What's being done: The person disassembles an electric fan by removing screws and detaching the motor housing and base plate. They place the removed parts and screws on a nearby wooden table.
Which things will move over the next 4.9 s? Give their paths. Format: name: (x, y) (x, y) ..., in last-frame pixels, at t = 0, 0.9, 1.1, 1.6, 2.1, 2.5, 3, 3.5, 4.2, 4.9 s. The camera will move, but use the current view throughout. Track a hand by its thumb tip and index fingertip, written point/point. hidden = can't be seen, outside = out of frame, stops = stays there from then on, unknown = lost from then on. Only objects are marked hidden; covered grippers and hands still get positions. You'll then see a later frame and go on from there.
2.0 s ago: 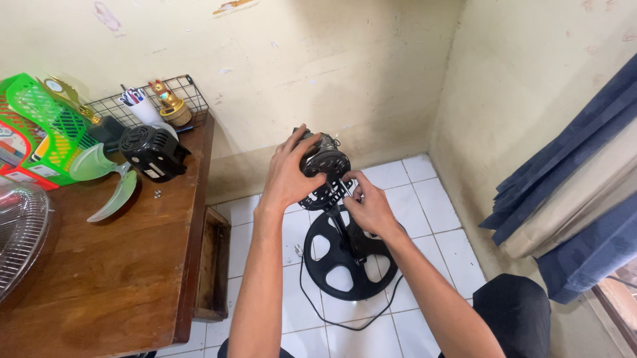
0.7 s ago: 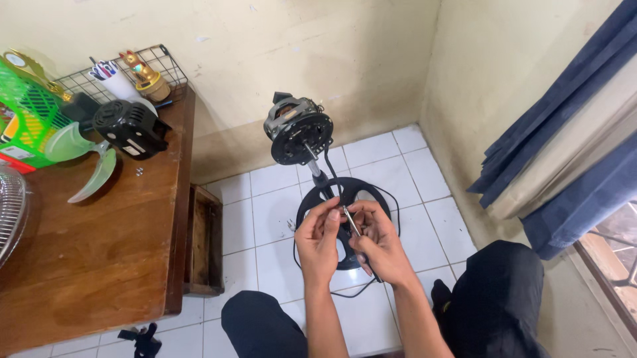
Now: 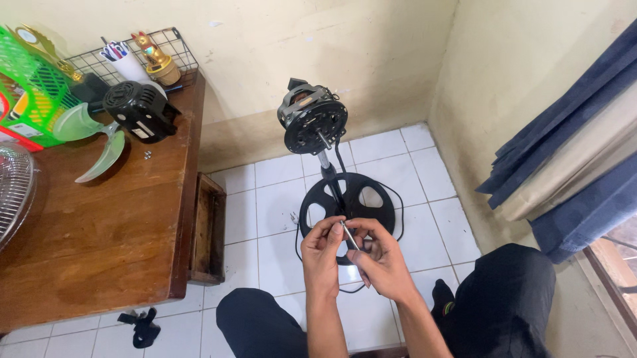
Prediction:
black-handled screwdriver: (357, 252) (374, 244) (375, 248) (372, 255) (371, 255) (376, 253) stops
small silver screw: (341, 222) (347, 235) (348, 237) (355, 238) (352, 238) (347, 238) (354, 239) stops
left hand: (340, 225)/(344, 219) (345, 240)/(341, 233) (347, 244)/(343, 234) (354, 243)/(350, 233) (350, 241)/(348, 234) (348, 241)/(342, 237) (356, 244)/(349, 237) (353, 241)/(349, 239) (345, 241)/(348, 245) (343, 239)/(352, 247)
right hand: (350, 256)/(348, 225) (351, 233)/(350, 238) (352, 236)/(349, 240) (362, 233)/(364, 246) (358, 233)/(359, 244) (357, 239)/(351, 238) (361, 240)/(357, 238) (360, 236)/(358, 243) (354, 246)/(352, 239) (353, 246)/(354, 243)

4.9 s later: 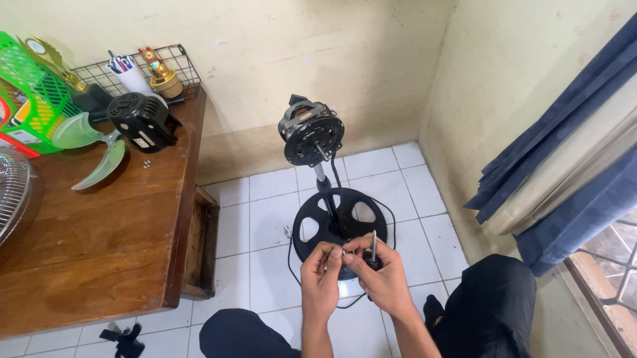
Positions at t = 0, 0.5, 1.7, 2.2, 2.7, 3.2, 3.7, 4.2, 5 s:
black-handled screwdriver: (373, 263) (376, 264) (373, 268) (373, 265) (369, 259) (337, 251) (300, 246) (254, 215) (177, 164)
small silver screw: (344, 252) (345, 253) (340, 253) (342, 250) (343, 246) (307, 243) (268, 239) (213, 218) (154, 171)
left hand: (337, 249)/(345, 257) (338, 256)/(344, 255) (335, 254)/(347, 257) (337, 253)/(352, 255) (340, 256)/(336, 241) (308, 247)/(303, 239) (269, 242)/(261, 237) (209, 219)/(202, 218) (162, 201)/(148, 198)
right hand: (347, 256)/(347, 253) (347, 258)/(350, 251) (343, 264)/(343, 251) (347, 257)/(347, 246) (350, 248)/(346, 247) (316, 244)/(318, 250) (282, 235)/(278, 242) (230, 215)/(231, 221) (162, 171)/(163, 169)

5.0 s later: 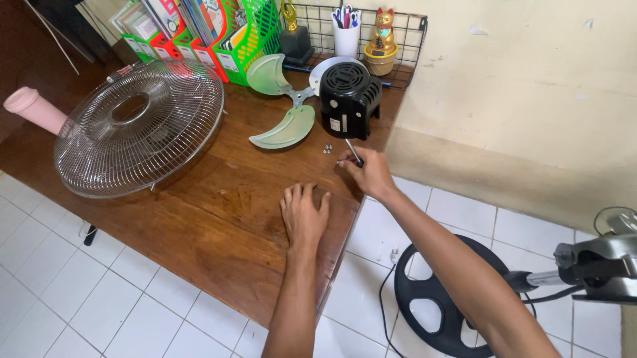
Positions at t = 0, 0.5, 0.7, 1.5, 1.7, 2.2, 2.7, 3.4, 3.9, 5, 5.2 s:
black-handled screwdriver: (359, 161) (344, 150) (344, 151) (344, 151) (345, 152) (332, 169) (324, 194) (327, 189) (326, 188) (320, 192) (321, 188)
left hand: (327, 194)/(315, 184) (328, 196)/(316, 186) (327, 196)/(316, 186) (328, 195)/(315, 187) (328, 195)/(316, 186) (324, 196)/(309, 181) (314, 198)/(315, 188) (315, 197)/(320, 181) (315, 199)/(317, 176) (309, 193)/(311, 176) (308, 194)/(311, 175)
right hand: (341, 163)/(343, 159) (335, 151)/(335, 147) (336, 152)/(336, 150) (336, 153)/(336, 149) (338, 154)/(338, 139) (329, 177)/(336, 165) (328, 201)/(332, 177) (328, 204)/(333, 181) (329, 204)/(338, 173) (325, 203)/(329, 183) (331, 195)/(333, 187)

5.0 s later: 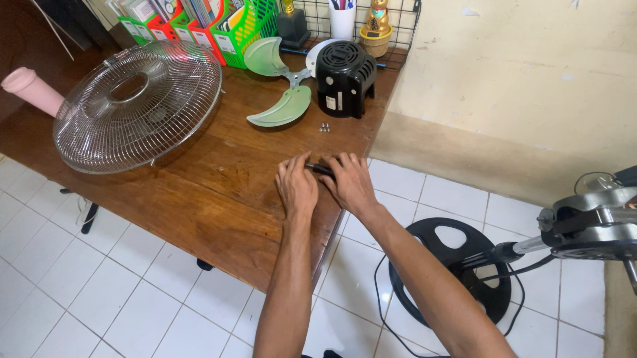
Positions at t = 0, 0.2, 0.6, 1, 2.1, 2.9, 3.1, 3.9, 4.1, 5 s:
black-handled screwdriver: (317, 168) (318, 164) (318, 165) (319, 166) (338, 172) stops
round black perforated motor plate: (604, 251) (604, 251) (604, 251) (604, 251) (604, 251) (602, 230) (577, 218) (581, 254) (578, 272) (555, 334)
left hand: (306, 170)/(308, 153) (305, 170)/(308, 152) (306, 171)/(309, 153) (308, 171)/(309, 153) (359, 166)/(349, 147) (559, 220)/(546, 197) (525, 220)/(511, 199) (536, 256)/(528, 236) (526, 268)/(521, 249) outside/(540, 350)
right hand: (322, 179)/(326, 159) (328, 171)/(329, 163) (328, 173)/(330, 162) (324, 175)/(329, 156) (598, 340)/(617, 299) outside outside outside outside outside

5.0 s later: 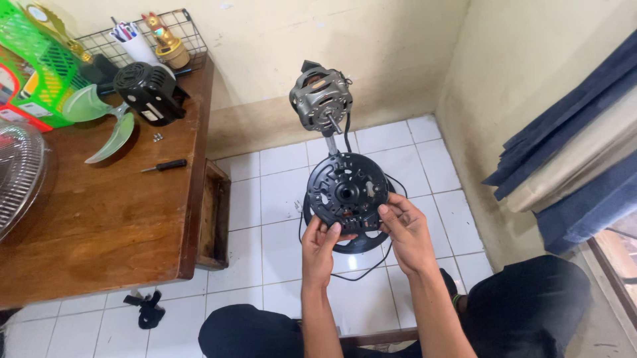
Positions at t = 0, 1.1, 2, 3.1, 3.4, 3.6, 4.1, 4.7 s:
round black perforated motor plate: (346, 193) (345, 190) (359, 201) (346, 188) (347, 185) (360, 184) (369, 184) (366, 189)
left hand: (338, 222)/(341, 207) (351, 231)/(342, 209) (361, 228)/(360, 218) (344, 224)/(347, 218) (355, 225)/(351, 211) (373, 233)/(360, 203) (350, 230)/(329, 205) (353, 228)/(347, 212)
right hand: (382, 207)/(376, 197) (339, 234)/(352, 198) (388, 209)/(376, 197) (378, 212)/(394, 185) (352, 233)/(364, 201) (359, 224)/(356, 206) (390, 213)/(379, 197) (390, 211)/(377, 201)

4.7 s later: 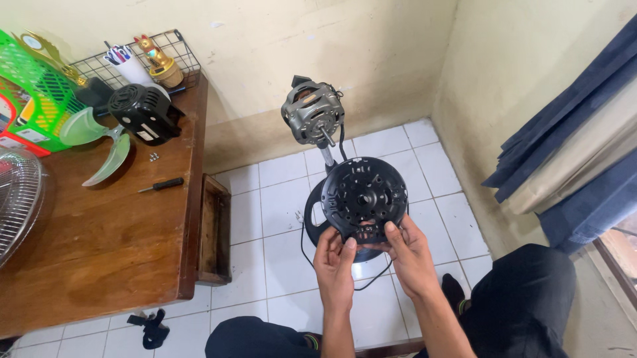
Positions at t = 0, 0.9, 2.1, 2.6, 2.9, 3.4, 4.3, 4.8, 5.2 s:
round black perforated motor plate: (364, 200) (373, 217) (353, 197) (367, 193) (358, 203) (354, 209) (360, 204) (366, 203) (370, 209)
left hand: (352, 240)/(345, 224) (348, 249)/(349, 236) (357, 245)/(353, 230) (345, 245)/(336, 232) (337, 243)/(323, 223) (339, 244)/(344, 232) (357, 250)/(353, 236) (356, 249)/(350, 235) (342, 244)/(333, 223)
right hand: (389, 223)/(376, 212) (403, 218)/(388, 216) (353, 243)/(355, 217) (392, 221)/(376, 210) (390, 223)/(374, 215) (390, 226)/(372, 219) (350, 251)/(362, 227) (388, 226)/(380, 224) (403, 222)/(390, 218)

